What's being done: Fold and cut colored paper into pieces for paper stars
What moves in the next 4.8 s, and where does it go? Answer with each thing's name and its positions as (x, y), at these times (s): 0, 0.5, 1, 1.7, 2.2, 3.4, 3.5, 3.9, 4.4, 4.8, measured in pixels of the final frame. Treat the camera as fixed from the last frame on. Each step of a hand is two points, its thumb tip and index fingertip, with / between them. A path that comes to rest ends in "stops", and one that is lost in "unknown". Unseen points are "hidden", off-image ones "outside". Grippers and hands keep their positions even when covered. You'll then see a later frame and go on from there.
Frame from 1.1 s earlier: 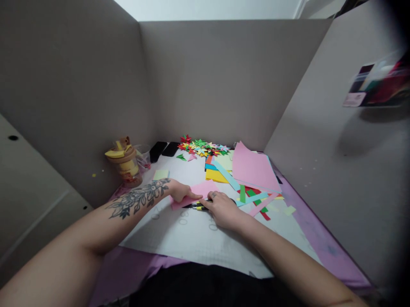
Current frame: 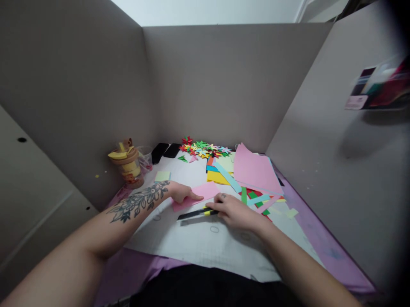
black and yellow utility knife: (209, 211) (265, 196) (265, 196) (265, 196) (265, 196) (259, 192) (257, 190) (264, 180) (270, 183) (238, 184)
folded pink paper: (195, 195) (201, 199) (193, 202) (193, 202) (196, 200) (196, 189) (197, 191) (191, 192) (193, 175) (193, 186)
narrow pink paper strip: hidden (212, 203) (205, 205) (249, 186) (249, 186) (249, 186) (249, 186) (249, 186) (249, 186) hidden
left hand: (181, 203)/(199, 196) (196, 207)/(194, 206) (187, 189)/(187, 192) (194, 195)/(194, 193) (193, 196)/(194, 192) (188, 188)/(189, 190) (191, 190)/(191, 191) (191, 196)/(189, 183) (191, 181)/(193, 178) (194, 194)/(193, 177)
right hand: (221, 213)/(206, 207) (237, 194)/(232, 183) (214, 208)/(213, 209) (207, 204)/(201, 197) (191, 240)/(181, 224) (248, 192)/(254, 190) (248, 190)/(255, 190) (263, 182)/(262, 181) (264, 172)/(263, 172) (244, 191)/(235, 182)

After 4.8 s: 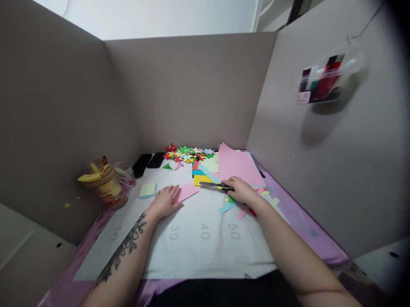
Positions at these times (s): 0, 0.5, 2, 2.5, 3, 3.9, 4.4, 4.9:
black and yellow utility knife: (222, 186) (221, 189) (219, 191) (213, 193) (208, 193) stops
folded pink paper: (181, 195) (180, 194) (179, 196) (176, 197) (175, 198) (175, 198) (179, 197) (176, 208)
left hand: (182, 204)/(179, 186) (180, 200)/(178, 186) (180, 205)/(181, 186) (184, 204)/(186, 194) (188, 206)/(190, 194) (189, 206)/(192, 194) (176, 196)/(174, 187) (182, 208)/(186, 197)
right hand: (230, 191)/(221, 184) (230, 193)/(220, 187) (229, 194)/(218, 188) (221, 193)/(210, 187) (215, 194)/(205, 189) (213, 198)/(205, 194) (217, 198)/(207, 195) (215, 194)/(207, 192)

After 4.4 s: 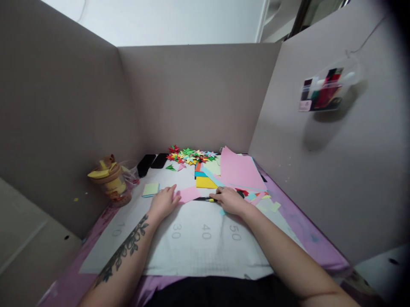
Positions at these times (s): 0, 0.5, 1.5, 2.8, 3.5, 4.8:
black and yellow utility knife: (212, 200) (212, 197) (209, 203) (204, 211) (203, 214) (193, 220)
folded pink paper: (181, 197) (179, 208) hidden (181, 208) stops
left hand: (179, 196)/(177, 187) (184, 208)/(189, 198) unknown
right hand: (219, 200)/(209, 197) (217, 196)/(209, 194) (214, 203)/(206, 200) (210, 210)/(200, 208) (209, 212)/(199, 211) (201, 223)/(188, 218)

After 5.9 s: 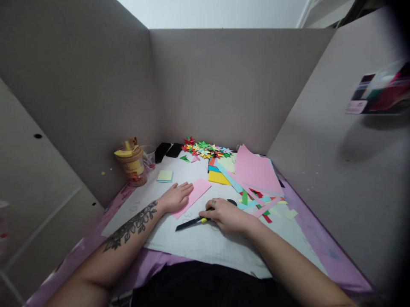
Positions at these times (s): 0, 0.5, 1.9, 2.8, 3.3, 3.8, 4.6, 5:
black and yellow utility knife: (204, 219) (234, 186) (217, 193) (218, 199) (218, 202) (213, 208) (204, 213) (196, 215)
right hand: (212, 219)/(199, 216) (242, 189)/(231, 183) (222, 193)/(212, 190) (224, 200)/(215, 195) (226, 204)/(215, 200) (221, 210)/(210, 206) (211, 216)/(201, 210) (202, 219)/(193, 211)

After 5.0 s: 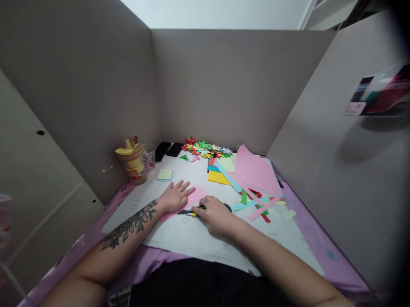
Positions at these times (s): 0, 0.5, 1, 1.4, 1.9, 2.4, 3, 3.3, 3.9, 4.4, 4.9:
black and yellow utility knife: (195, 213) (190, 217) (180, 227) (224, 181) (227, 181) (231, 180) (232, 192) (231, 191) (226, 193) (232, 191) (232, 191)
folded pink paper: (188, 200) (188, 200) (188, 199) (183, 202) (183, 201) (187, 189) stops
left hand: (187, 198)/(195, 189) (186, 198)/(195, 189) (186, 198)/(194, 189) (186, 203)/(183, 190) (181, 200)/(182, 194) (193, 197)/(193, 193) (193, 188)/(198, 186) (191, 187)/(196, 187) (189, 187)/(195, 188) stops
right hand: (201, 217)/(192, 210) (196, 221)/(186, 214) (189, 231)/(177, 224) (230, 187)/(219, 178) (232, 186)/(223, 177) (237, 184)/(229, 176) (242, 195)/(229, 187) (240, 194)/(228, 187) (235, 194)/(222, 188) (240, 192)/(228, 186) (240, 192)/(229, 186)

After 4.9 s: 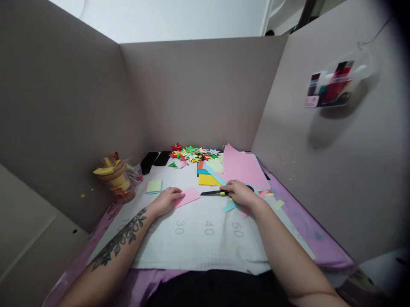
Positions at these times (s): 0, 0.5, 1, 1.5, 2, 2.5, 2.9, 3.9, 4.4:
black and yellow utility knife: (223, 193) (221, 194) (216, 193) (214, 193) (213, 193) (219, 187) (218, 188) (218, 188) (215, 195)
left hand: (179, 197)/(186, 196) (179, 197)/(186, 196) (179, 197)/(186, 196) (188, 204)/(184, 199) (188, 199)/(183, 200) (188, 199)/(183, 199) (189, 200)/(183, 199) (189, 200)/(183, 199) (182, 195)/(184, 198)
right hand: (230, 193)/(219, 189) (229, 195)/(217, 190) (225, 195)/(212, 190) (221, 195)/(210, 189) (221, 195)/(209, 189) (228, 189)/(217, 183) (226, 190)/(215, 184) (226, 190)/(215, 185) (222, 195)/(211, 192)

